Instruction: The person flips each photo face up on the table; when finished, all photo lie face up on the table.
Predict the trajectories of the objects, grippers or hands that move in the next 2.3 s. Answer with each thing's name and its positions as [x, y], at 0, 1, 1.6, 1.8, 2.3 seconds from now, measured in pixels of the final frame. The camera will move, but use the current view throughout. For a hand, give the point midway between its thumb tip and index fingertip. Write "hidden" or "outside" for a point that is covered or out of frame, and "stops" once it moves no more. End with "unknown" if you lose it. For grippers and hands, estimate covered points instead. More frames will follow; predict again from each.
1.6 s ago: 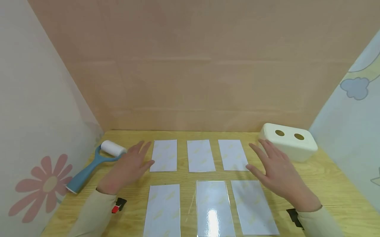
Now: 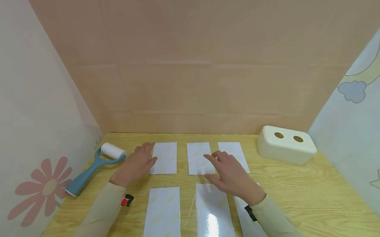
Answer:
left hand: [155, 152] [158, 150] [159, 146] stops
right hand: [208, 168] [189, 171] [183, 169] [182, 168] [178, 167]

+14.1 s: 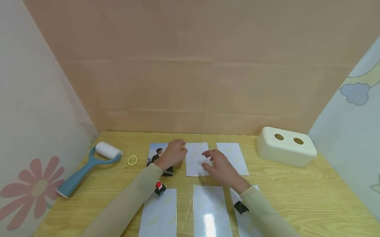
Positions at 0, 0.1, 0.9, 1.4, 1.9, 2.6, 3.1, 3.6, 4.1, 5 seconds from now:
photo of a woman in white: [198, 159] [198, 159] [198, 159] [198, 159] [198, 159] [199, 159] [199, 158] [201, 155] [204, 152] [205, 150]
left hand: [188, 146] [189, 146] [191, 147] [191, 147] [192, 147] [192, 142] [190, 140] [192, 136] [194, 136] [199, 143]
right hand: [205, 162] [207, 162] [212, 166] [213, 168] [213, 168] [213, 169] [211, 166] [206, 158] [207, 153] [209, 148]

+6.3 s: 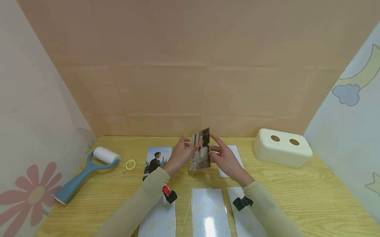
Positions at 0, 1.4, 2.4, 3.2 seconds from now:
photo of a woman in white: [200, 150] [197, 155] [194, 161] [194, 162]
left hand: [195, 143] [189, 144] [187, 148] [186, 149]
right hand: [213, 143] [214, 152] [209, 158] [209, 160]

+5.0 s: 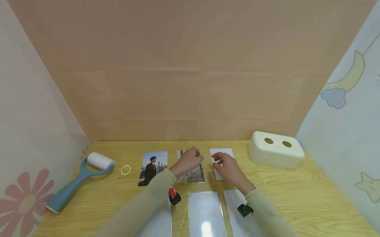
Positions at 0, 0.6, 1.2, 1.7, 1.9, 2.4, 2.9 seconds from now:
left hand: [204, 156] [209, 154] [214, 156] [217, 157] stops
right hand: [217, 162] [225, 163] [231, 166] [235, 168] [237, 169] [240, 171] [240, 172]

